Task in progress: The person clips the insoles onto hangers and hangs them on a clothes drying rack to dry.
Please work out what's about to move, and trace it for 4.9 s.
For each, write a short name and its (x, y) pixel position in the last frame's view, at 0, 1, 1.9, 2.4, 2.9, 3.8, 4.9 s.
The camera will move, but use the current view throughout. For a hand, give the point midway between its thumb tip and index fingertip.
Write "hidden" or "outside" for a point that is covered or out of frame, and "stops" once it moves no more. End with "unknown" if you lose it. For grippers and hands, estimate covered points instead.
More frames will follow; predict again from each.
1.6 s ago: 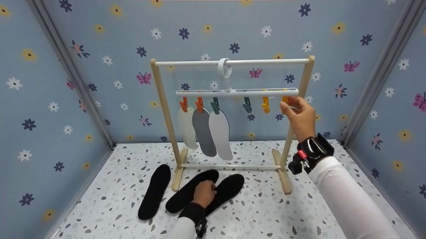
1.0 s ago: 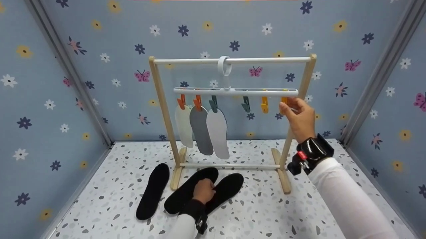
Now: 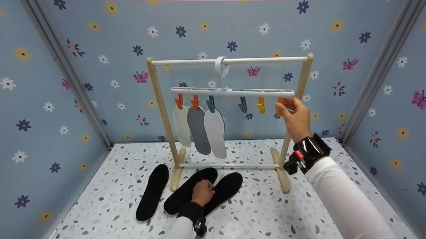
black insole: (222, 191) (220, 194) (232, 183) (239, 180) (243, 179) (251, 171) (261, 162)
left hand: (208, 186) (208, 187) (219, 176) (226, 173) (229, 173) (237, 167) (248, 159)

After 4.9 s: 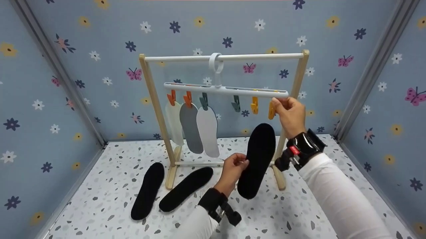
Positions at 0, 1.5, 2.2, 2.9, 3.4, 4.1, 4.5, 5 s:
black insole: (257, 160) (264, 154) (265, 153) (265, 152) (265, 148) stops
left hand: (244, 157) (249, 151) (251, 150) (250, 151) (246, 152) (227, 157) (213, 159) (194, 164)

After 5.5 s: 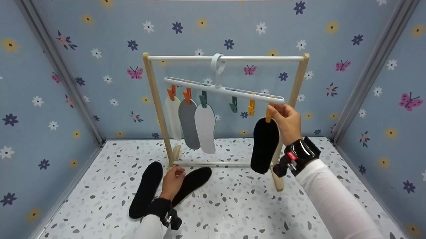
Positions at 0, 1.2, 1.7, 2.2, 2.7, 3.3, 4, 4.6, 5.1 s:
black insole: (265, 145) (256, 143) stops
black insole: (188, 185) (186, 184) (184, 183) (183, 182) (181, 181) (180, 179) stops
left hand: (180, 169) (179, 179) stops
right hand: (265, 103) (271, 107) (262, 115) (254, 117) (252, 117) (250, 114) (254, 104) (253, 95) (253, 93)

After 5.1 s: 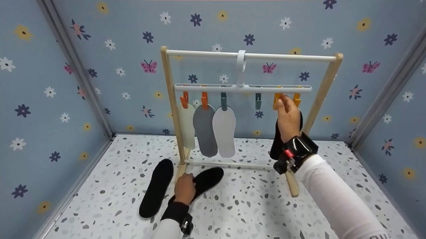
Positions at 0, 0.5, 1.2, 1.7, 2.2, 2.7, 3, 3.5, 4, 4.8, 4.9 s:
black insole: (199, 185) (199, 184) (199, 186) (202, 190) (211, 189) (217, 188) (223, 183) (231, 174) (242, 167) (254, 158) (254, 158)
left hand: (190, 178) (190, 178) (189, 179) (193, 179) (200, 179) (206, 177) (210, 173) (218, 165) (227, 159) (239, 151) (239, 150)
right hand: (275, 94) (273, 96) (271, 97) (271, 98) stops

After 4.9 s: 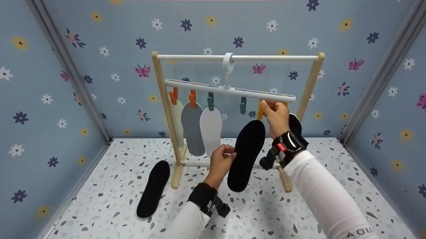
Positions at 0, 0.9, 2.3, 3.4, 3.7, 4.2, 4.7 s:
black insole: (246, 155) (251, 151) (251, 147) (251, 140) stops
left hand: (231, 149) (234, 146) (234, 146) (222, 153) (216, 155) (201, 158) (182, 160)
right hand: (257, 99) (258, 98) (256, 101) (255, 107) (259, 115) (264, 123) (264, 125)

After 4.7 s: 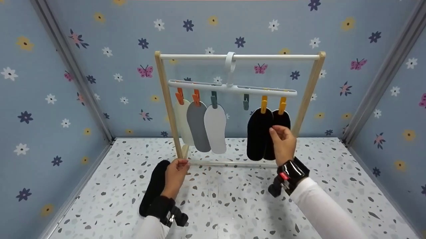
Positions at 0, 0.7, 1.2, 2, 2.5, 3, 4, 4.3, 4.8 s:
left hand: (184, 159) (164, 163) (150, 170) (145, 180) (145, 182) stops
right hand: (266, 125) (253, 111) (249, 105) (246, 101) (244, 102) (243, 99) (241, 95) stops

